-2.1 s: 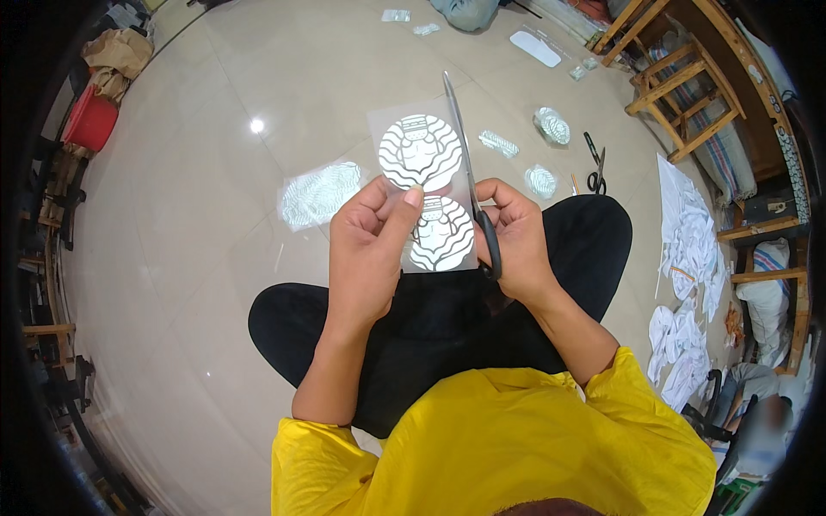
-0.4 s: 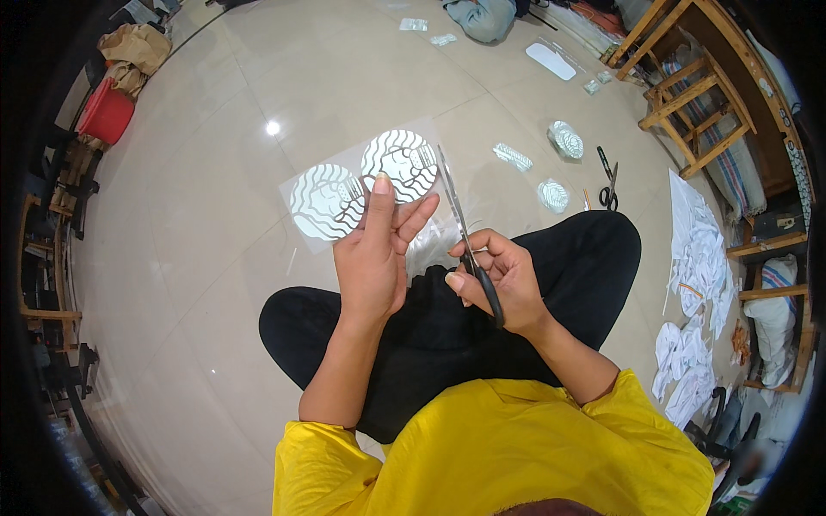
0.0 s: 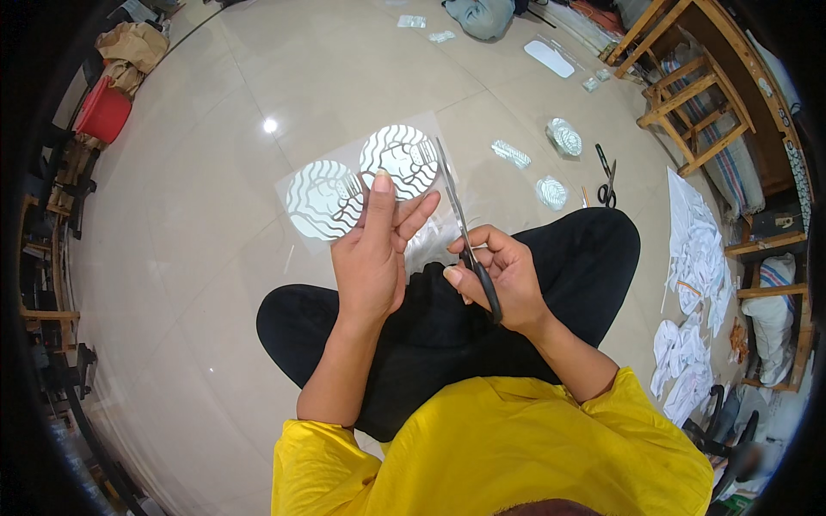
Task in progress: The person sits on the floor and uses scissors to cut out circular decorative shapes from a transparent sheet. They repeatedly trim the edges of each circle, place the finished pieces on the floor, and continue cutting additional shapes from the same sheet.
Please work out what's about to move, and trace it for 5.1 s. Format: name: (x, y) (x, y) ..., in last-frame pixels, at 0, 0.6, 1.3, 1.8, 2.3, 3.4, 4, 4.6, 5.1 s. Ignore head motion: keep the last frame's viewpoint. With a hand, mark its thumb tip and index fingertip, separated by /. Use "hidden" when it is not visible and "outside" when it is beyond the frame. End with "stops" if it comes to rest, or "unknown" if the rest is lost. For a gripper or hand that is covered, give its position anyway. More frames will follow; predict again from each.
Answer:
black-handled scissors: (466, 245) (469, 233) (491, 216) (527, 150) (473, 263) (456, 262) (456, 254) (452, 244) (441, 248)
clear sheet with two patterned circles: (360, 182) (371, 187) (374, 187) (410, 167) (385, 155) (410, 164) (419, 171) (431, 178) (410, 179)
left hand: (379, 181)/(400, 169) (390, 185)/(412, 175) (395, 188)/(413, 173) (373, 171)/(393, 148) (345, 167)/(368, 137) (366, 173)/(393, 139) (374, 178)/(399, 144) (385, 187)/(409, 151) (378, 182)/(392, 152)
right hand: (450, 276)/(453, 252) (449, 263)/(454, 240) (463, 234)/(470, 211) (484, 172)/(501, 144) (457, 301)/(458, 272) (441, 295)/(443, 270) (438, 285)/(442, 262) (436, 276)/(442, 253) (428, 277)/(434, 260)

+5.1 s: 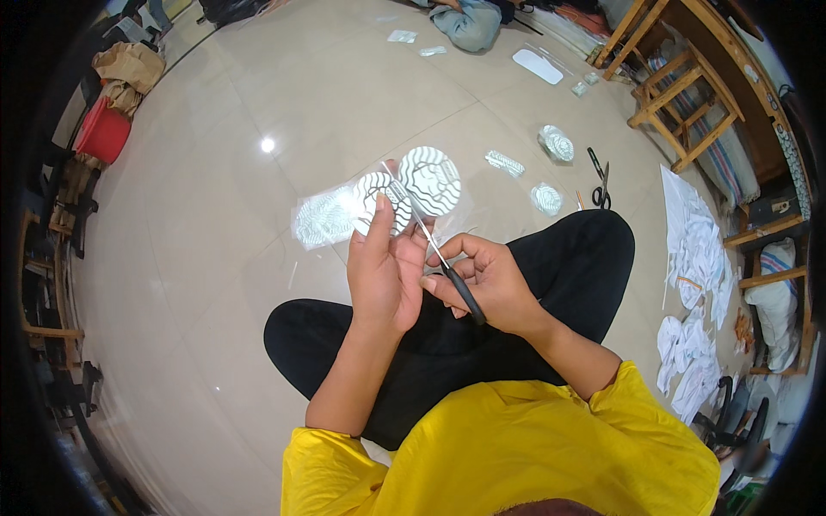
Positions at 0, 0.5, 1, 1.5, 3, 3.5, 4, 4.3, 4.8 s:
black-handled scissors: (440, 258) (490, 223) (520, 210) (527, 186) (526, 207) (517, 209) (512, 211) (508, 209) (480, 187)
clear sheet with two patterned circles: (408, 193) (438, 215) (492, 218) (485, 180) hidden hidden hidden hidden hidden
clear sheet with two patterned circles: hidden hidden hidden hidden hidden hidden (329, 190) (321, 175) (411, 180)
left hand: (378, 197)/(390, 168) (445, 215)/(435, 184) (476, 222)/(483, 203) (482, 188)/(484, 188) (354, 201)/(324, 187) (353, 201)/(333, 190) (336, 190)/(321, 177) (320, 177)/(306, 166) (416, 162)/(412, 150)
right hand: (429, 286)/(434, 269) (466, 237)/(476, 211) (500, 220)/(509, 201) (517, 209)/(540, 191) (502, 220)/(516, 201) (496, 218)/(506, 202) (492, 216)/(502, 204) (490, 220)/(500, 207) (455, 205)/(468, 178)

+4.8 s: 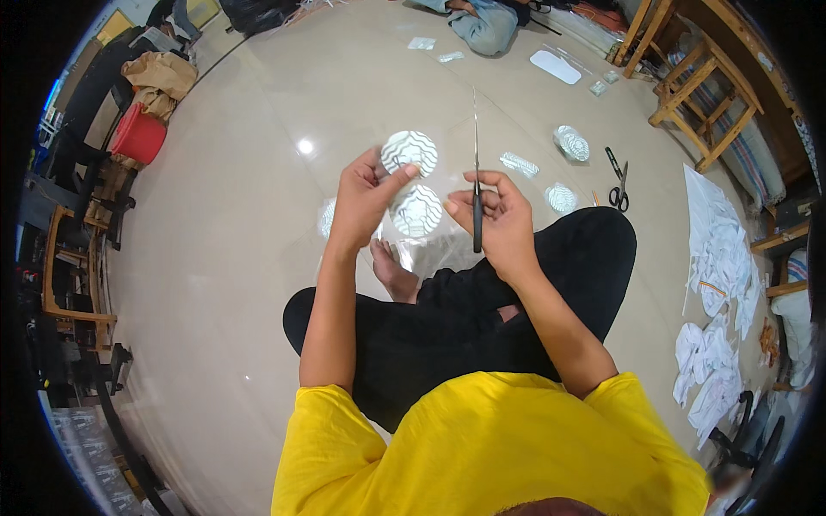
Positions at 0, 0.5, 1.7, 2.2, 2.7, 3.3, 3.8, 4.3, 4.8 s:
black-handled scissors: (476, 187) (476, 173) (461, 265) (462, 263) (464, 253) (466, 244) (468, 237) (472, 232) (476, 226)
clear sheet with two patterned circles: (412, 182) (392, 180) (384, 178) (383, 178) (392, 182) (401, 186) (408, 190) (416, 193) (422, 199)
left hand: (414, 165)/(413, 155) (391, 177)/(401, 161) (380, 175)/(388, 159) (380, 176)/(389, 160) (389, 179)/(397, 161) (398, 182)/(408, 167) (404, 187)/(416, 171) (411, 192)/(423, 174) (420, 198)/(427, 179)
right hand: (452, 203)/(466, 179) (447, 195)/(460, 171) (448, 292)/(452, 271) (448, 292)/(454, 275) (449, 284)/(455, 266) (450, 276)/(456, 257) (451, 265)/(460, 247) (453, 258)/(461, 241) (457, 256)/(464, 233)

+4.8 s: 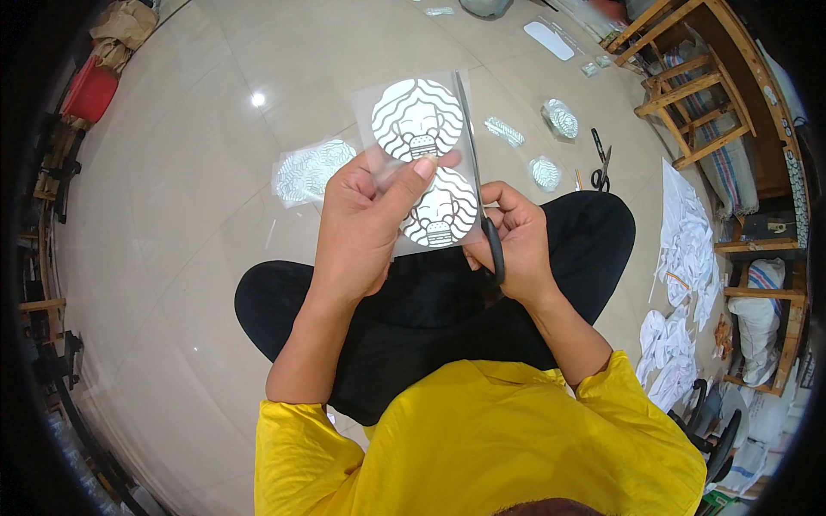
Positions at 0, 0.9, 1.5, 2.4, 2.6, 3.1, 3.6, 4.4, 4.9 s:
black-handled scissors: (479, 200) (519, 122) (480, 162) (458, 222) stops
clear sheet with two patterned circles: (426, 163) (428, 172) (365, 143) (350, 144) stops
left hand: (427, 161)/(431, 137) (367, 140)/(418, 140) (379, 136)/(384, 120) (362, 135)/(377, 119) (365, 133)/(379, 117) (363, 135)/(379, 119) (362, 136)/(372, 117) stops
right hand: (454, 233)/(462, 206) (482, 139)/(491, 118) (442, 188)/(460, 156) (438, 258)/(442, 231) stops

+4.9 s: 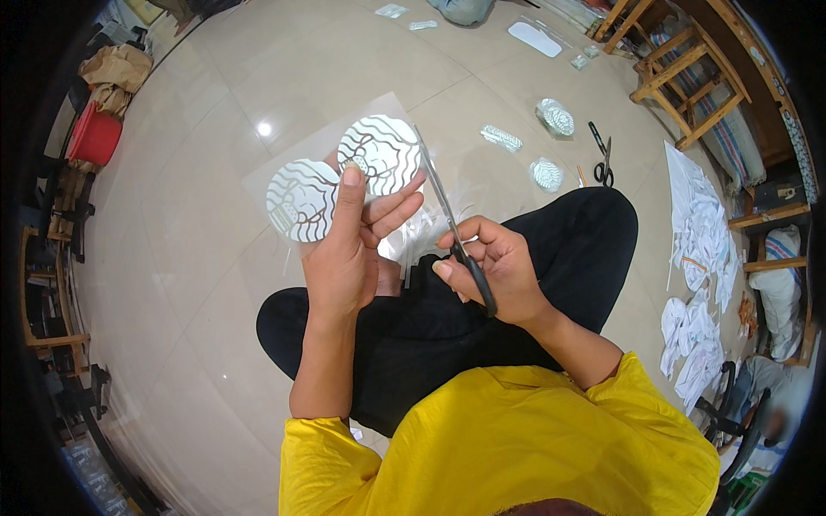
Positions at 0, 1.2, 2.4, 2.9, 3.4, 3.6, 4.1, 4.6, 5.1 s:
black-handled scissors: (456, 236) (458, 218) (489, 158) (479, 219) (469, 261) stops
clear sheet with two patterned circles: (341, 177) (357, 183) (396, 183) (374, 166) stops
left hand: (350, 168)/(360, 146) (367, 175)/(375, 151) (401, 187)/(406, 180) (380, 168)/(381, 148) stops
right hand: (440, 272)/(445, 248) (439, 251)/(445, 230) (453, 187)/(464, 151) (455, 243)/(462, 218) (458, 295)/(458, 270) stops

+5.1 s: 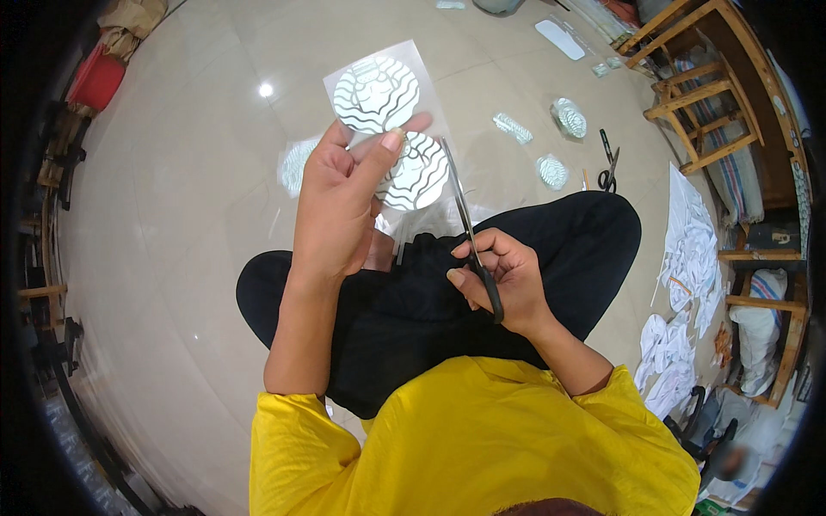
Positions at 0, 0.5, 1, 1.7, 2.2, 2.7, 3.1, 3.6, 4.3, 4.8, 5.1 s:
black-handled scissors: (470, 240) (473, 230) (475, 231) (477, 223) (480, 215) (486, 206) (489, 196) (525, 137) (511, 156) (468, 221) (466, 225)
clear sheet with two patterned circles: (392, 132) (401, 138) (408, 146) (418, 156) (425, 162) (432, 175) (438, 184) (431, 216) (390, 148) (359, 137) (354, 137)
left hand: (400, 134)/(402, 106) (398, 128)/(406, 108) (396, 128)/(410, 113) (409, 138)/(422, 128) (418, 146)/(431, 134) (430, 158)/(441, 146) (435, 167)/(444, 155) (431, 191)/(443, 187) (412, 136)/(424, 137) (378, 124)/(398, 124) (373, 121)/(393, 121)
right hand: (454, 278)/(459, 255) (453, 267)/(460, 241) (454, 271)/(462, 244) (456, 260)/(464, 238) (458, 250)/(465, 227) (464, 235)/(467, 212) (466, 226)/(471, 202) (494, 154)/(500, 131) (465, 174)/(491, 146) (451, 253)/(454, 228) (447, 258)/(452, 230)

